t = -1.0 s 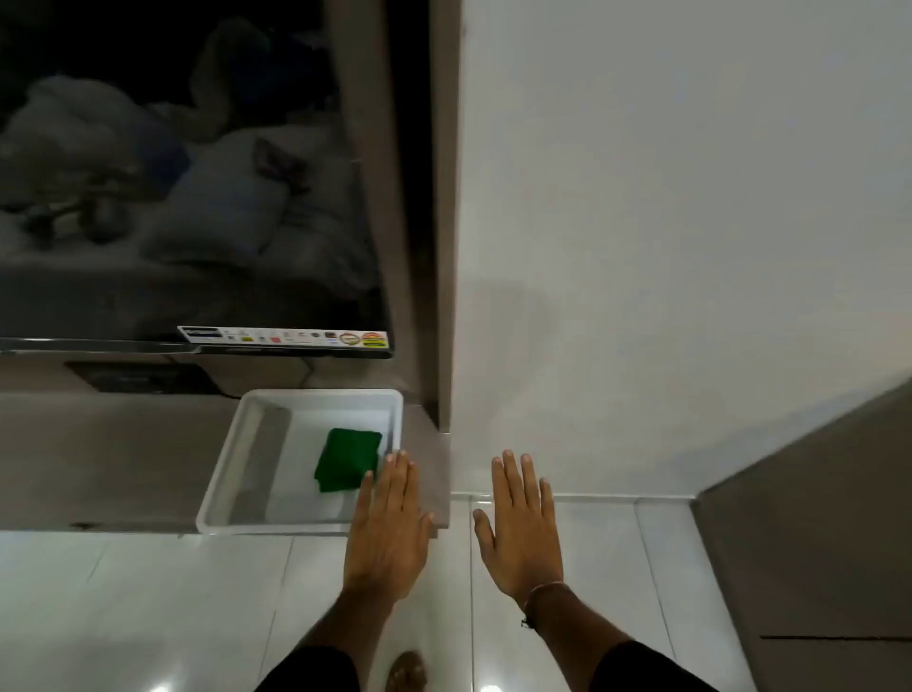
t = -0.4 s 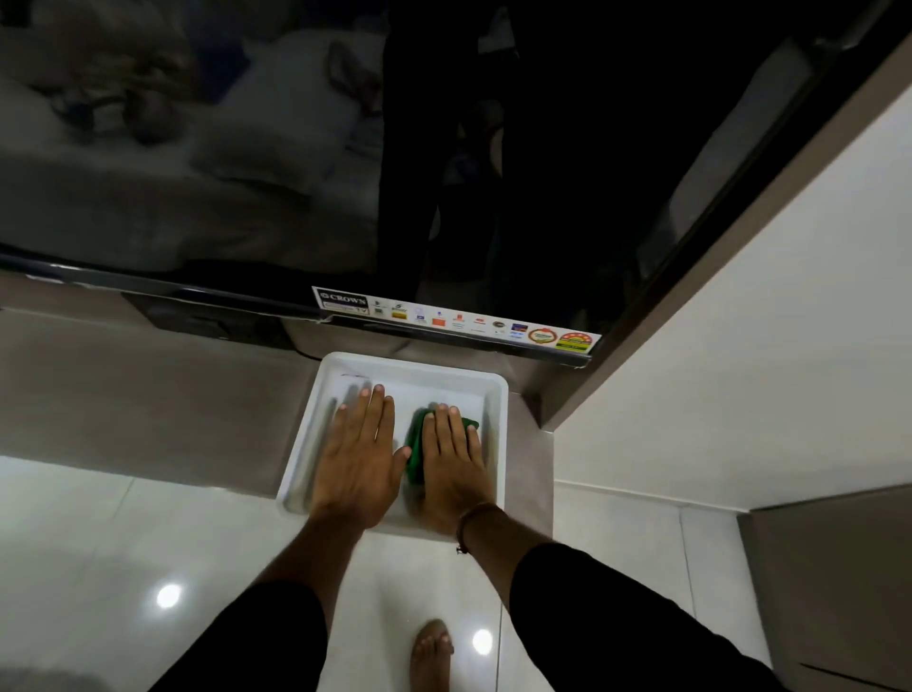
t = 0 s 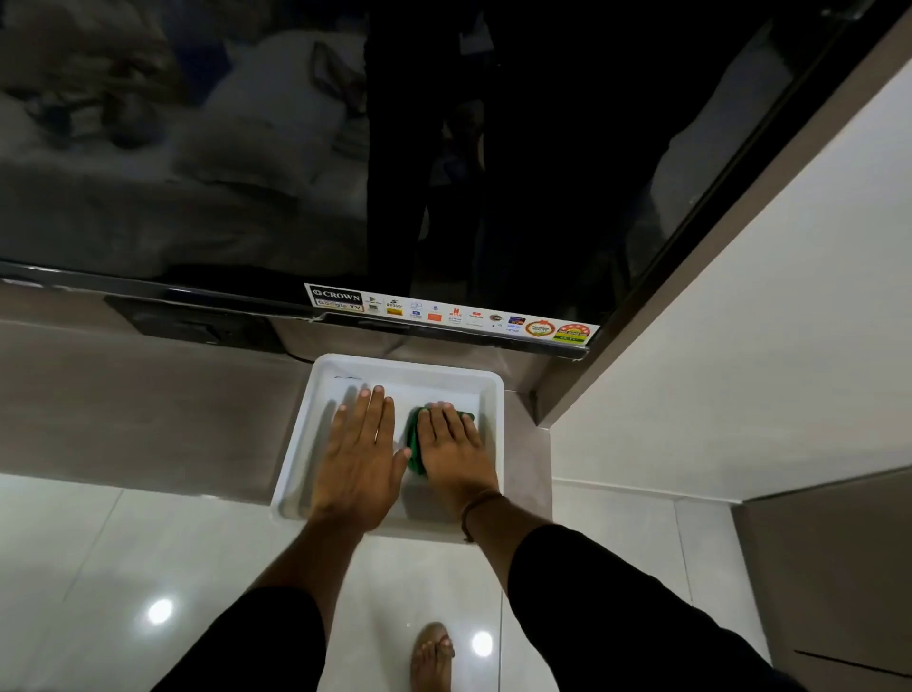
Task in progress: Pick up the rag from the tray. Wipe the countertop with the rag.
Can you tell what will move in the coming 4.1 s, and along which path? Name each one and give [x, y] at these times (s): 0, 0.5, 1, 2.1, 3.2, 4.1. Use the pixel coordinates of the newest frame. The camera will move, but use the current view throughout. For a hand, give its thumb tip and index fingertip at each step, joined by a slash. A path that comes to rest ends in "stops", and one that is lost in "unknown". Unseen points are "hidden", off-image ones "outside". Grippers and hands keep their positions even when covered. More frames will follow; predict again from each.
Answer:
green folded rag: [435, 442] [590, 465] outside outside outside outside
left hand: [408, 445]/[384, 394] [560, 488]/[535, 421] outside outside outside outside
right hand: [422, 443]/[428, 401] [601, 495]/[615, 429] outside outside outside outside

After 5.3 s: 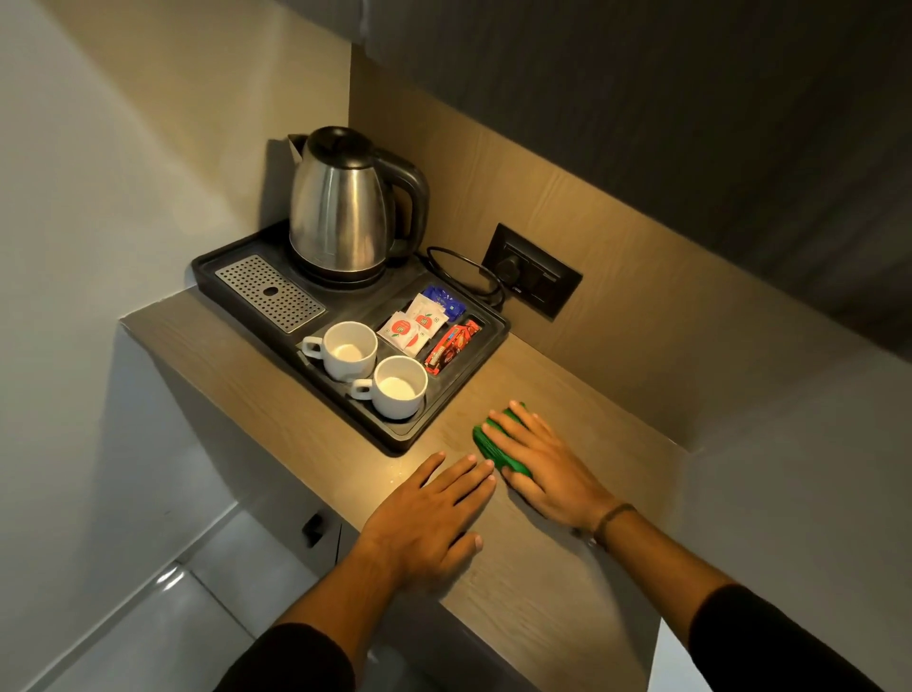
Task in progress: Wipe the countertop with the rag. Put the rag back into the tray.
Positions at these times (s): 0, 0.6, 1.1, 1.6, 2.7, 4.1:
green folded rag: [503, 441] [587, 495] [579, 540] [552, 588] hidden hidden
left hand: [484, 530]/[495, 472] [483, 533]/[492, 473] [478, 533]/[489, 475] [468, 541]/[476, 480] unknown
right hand: [517, 468]/[500, 423] [577, 503]/[580, 457] [557, 551]/[578, 502] [526, 611]/[551, 544] unknown

